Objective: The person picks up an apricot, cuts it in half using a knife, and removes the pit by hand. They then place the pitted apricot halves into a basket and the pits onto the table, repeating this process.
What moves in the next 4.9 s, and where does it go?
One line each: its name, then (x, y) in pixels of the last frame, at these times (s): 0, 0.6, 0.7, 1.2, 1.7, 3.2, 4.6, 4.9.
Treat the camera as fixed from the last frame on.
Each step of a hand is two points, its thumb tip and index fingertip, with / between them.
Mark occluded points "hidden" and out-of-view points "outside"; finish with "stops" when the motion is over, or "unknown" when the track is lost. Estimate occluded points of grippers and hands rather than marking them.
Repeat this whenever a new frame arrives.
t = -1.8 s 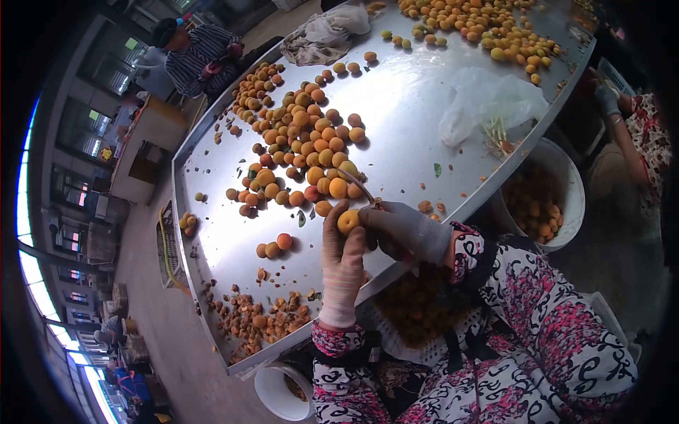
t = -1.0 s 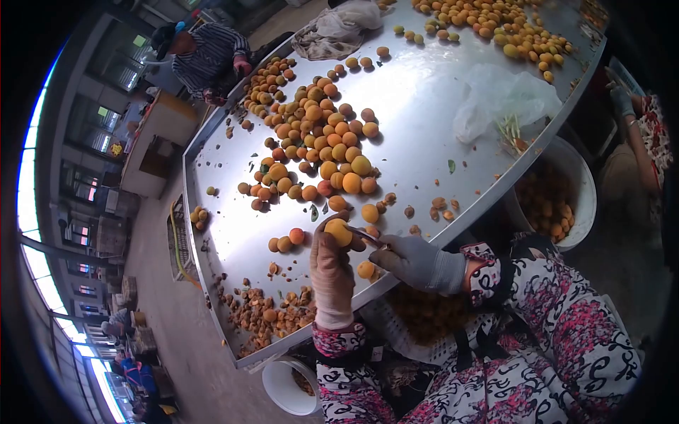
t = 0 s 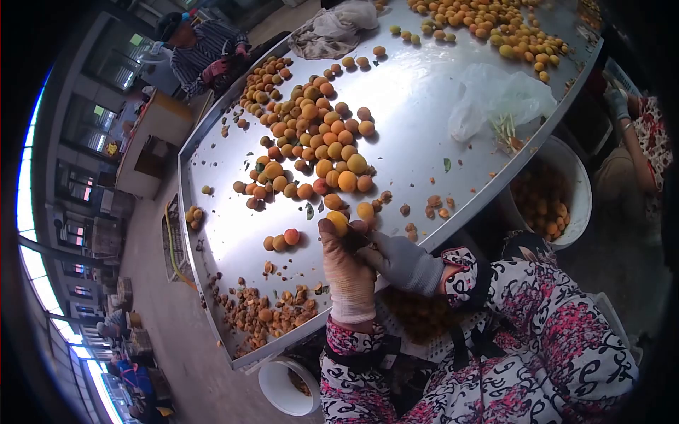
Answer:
curved knife with red handle: (362, 235) (354, 235) (354, 237) (366, 193) (359, 212) (374, 211) (380, 170) (379, 177)
yellow apricot: (336, 223) (332, 225) (330, 227) (356, 217) (355, 222) hidden hidden hidden
left hand: (322, 226)/(347, 216) (312, 220)/(331, 213) (311, 219)/(327, 213) (342, 219)/(358, 208) (338, 223)/(365, 207) (381, 223)/(399, 210) (355, 244)/(336, 224) (303, 240)/(285, 235)
right hand: (363, 248)/(363, 235) (358, 250)/(366, 235) (356, 253)/(360, 235) (349, 216)/(358, 211) (355, 232)/(365, 216) (360, 214)/(360, 208) (369, 195)/(370, 194) (368, 198)/(373, 198)

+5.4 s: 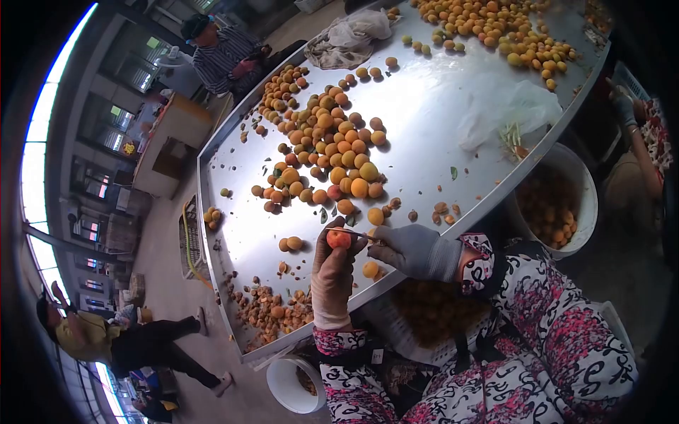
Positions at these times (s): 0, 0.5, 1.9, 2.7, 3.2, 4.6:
curved knife with red handle: (365, 236) (371, 240) (373, 232) (371, 243) (382, 193) (369, 260)
red-blushed apricot: (338, 238) (342, 237) (350, 227) (352, 233) (376, 233) (344, 248)
left hand: (337, 246)/(336, 222) (345, 246)/(344, 223) (339, 229)/(357, 217) (337, 228)/(362, 217) (378, 233)/(363, 213) (323, 238)/(355, 229)
right hand: (373, 252)/(378, 243) (374, 254)/(385, 247) (374, 245)/(384, 240) (366, 255)/(366, 253) (373, 212)/(380, 222) (375, 277)/(385, 267)

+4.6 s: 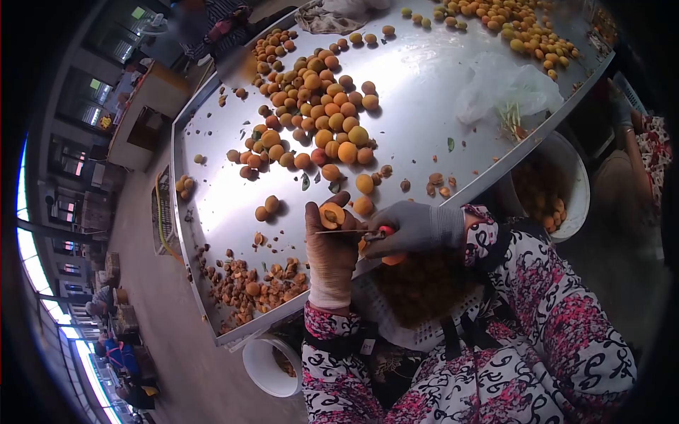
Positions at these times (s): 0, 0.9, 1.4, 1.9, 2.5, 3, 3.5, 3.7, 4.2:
curved knife with red handle: (361, 231) (413, 127) (417, 121) (350, 174) (379, 166) (380, 167) (373, 182) (368, 193) (363, 207)
red-blushed apricot: (332, 216) (392, 227) (390, 237) (359, 217) hidden hidden hidden hidden hidden
orange apricot: (363, 206) (363, 206) (363, 206) (363, 206) (363, 206) (365, 202) (356, 202) (337, 200) (321, 204)
left hand: (308, 204)/(344, 195) (408, 227)/(398, 200) (376, 205)/(400, 224) (341, 196)/(365, 193) (404, 238)/(412, 233) (370, 210)/(355, 198) (361, 209)/(352, 186) (341, 202)/(339, 189) (321, 206)/(317, 187)
right hand: (368, 251)/(377, 240) (382, 133)/(368, 156) (392, 142)/(372, 158) (346, 196)/(366, 184) (384, 186)/(392, 174) (377, 180)/(388, 170) (380, 199)/(379, 193) (375, 209)/(380, 205) (372, 222)/(382, 217)

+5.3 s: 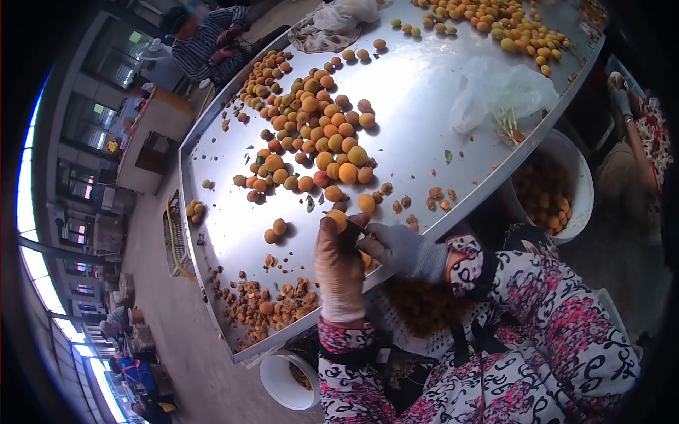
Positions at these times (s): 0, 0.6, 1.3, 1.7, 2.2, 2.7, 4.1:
curved knife with red handle: (365, 232) (363, 226) (363, 228) (366, 193) (407, 130) (368, 174) (345, 246)
orange apricot: (335, 220) (344, 218) (337, 217) (363, 232) (380, 236) hidden hidden
left hand: (320, 224)/(341, 208) (324, 218)/(345, 206) (317, 218)/(339, 211) (344, 226)/(371, 218) (360, 221)/(388, 221) (406, 240)/(393, 217) (383, 239)/(394, 215)
right hand: (359, 244)/(363, 235) (363, 241)/(363, 222) (363, 242)/(370, 235) (370, 227)/(376, 204) (376, 154)/(384, 175) (349, 198)/(357, 189) (336, 248)/(337, 239)

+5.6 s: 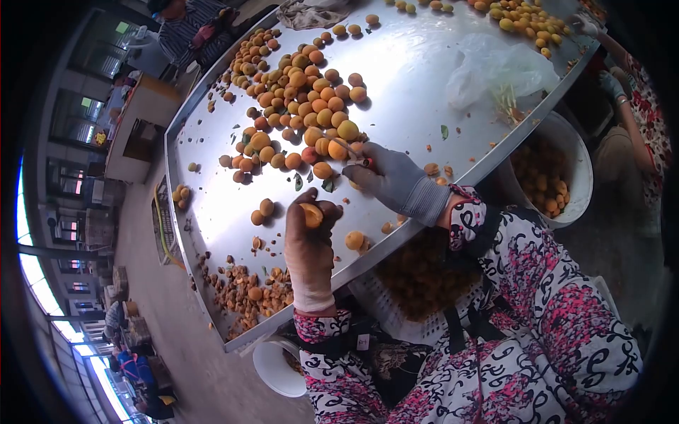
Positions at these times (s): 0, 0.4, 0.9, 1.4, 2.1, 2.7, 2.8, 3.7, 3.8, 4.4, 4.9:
curved knife with red handle: (351, 153) (354, 147) (356, 172) (352, 184) (348, 179) (349, 186) (346, 181) (344, 209) (341, 208) (342, 198) (342, 200)
yellow-orange apricot: (355, 241) (355, 240) (342, 201) (325, 204) (341, 207) (344, 208) (344, 206) (316, 205) (317, 202) (320, 196) (322, 197)
left hand: (305, 209)/(315, 196) (362, 249)/(346, 232) (347, 212)/(341, 185) (303, 208)/(326, 187) (321, 206)/(348, 191) (321, 202)/(348, 195) (329, 199)/(347, 192) (299, 211)/(327, 187) (298, 205)/(327, 180) (308, 197)/(325, 182) (302, 196)/(312, 181)
right hand: (350, 174)/(357, 160) (356, 169)/(362, 158) (358, 191)/(357, 187) (360, 206)/(365, 198) (353, 195)/(356, 194) (348, 199)/(361, 195) (349, 193)/(360, 191) (344, 227)/(346, 218) (343, 227)/(345, 213) (344, 214)/(350, 202) (345, 217)/(358, 211)

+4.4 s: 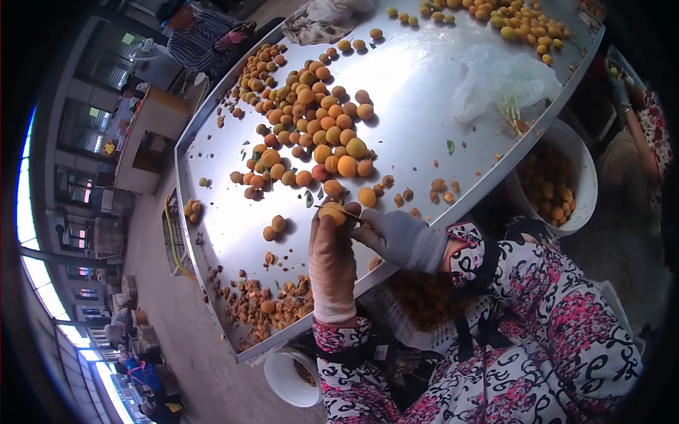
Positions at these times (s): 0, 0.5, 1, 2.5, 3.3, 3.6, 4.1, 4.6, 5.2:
curved knife with red handle: (352, 216) (353, 219) (355, 223) (396, 120) (403, 122) (393, 133) (382, 134) (387, 126) (327, 212)
yellow-orange apricot: (332, 215) (334, 216) (346, 216) (391, 225) (388, 237) (390, 243) (388, 247) (385, 240) hidden
left hand: (320, 217)/(336, 202) (314, 216)/(324, 201) (326, 212)/(345, 204) (373, 211)/(394, 207) (373, 209)/(400, 218) (376, 212)/(403, 224) (377, 219)/(400, 224) (402, 230)/(395, 212) (378, 196)/(379, 197)
right hand: (355, 232)/(360, 220) (356, 235)/(368, 228) (356, 237)/(355, 225) (365, 140)/(352, 146) (371, 149)/(363, 165) (369, 162)/(364, 182) (356, 157)/(364, 182) (364, 137)/(369, 170) (330, 225)/(344, 213)

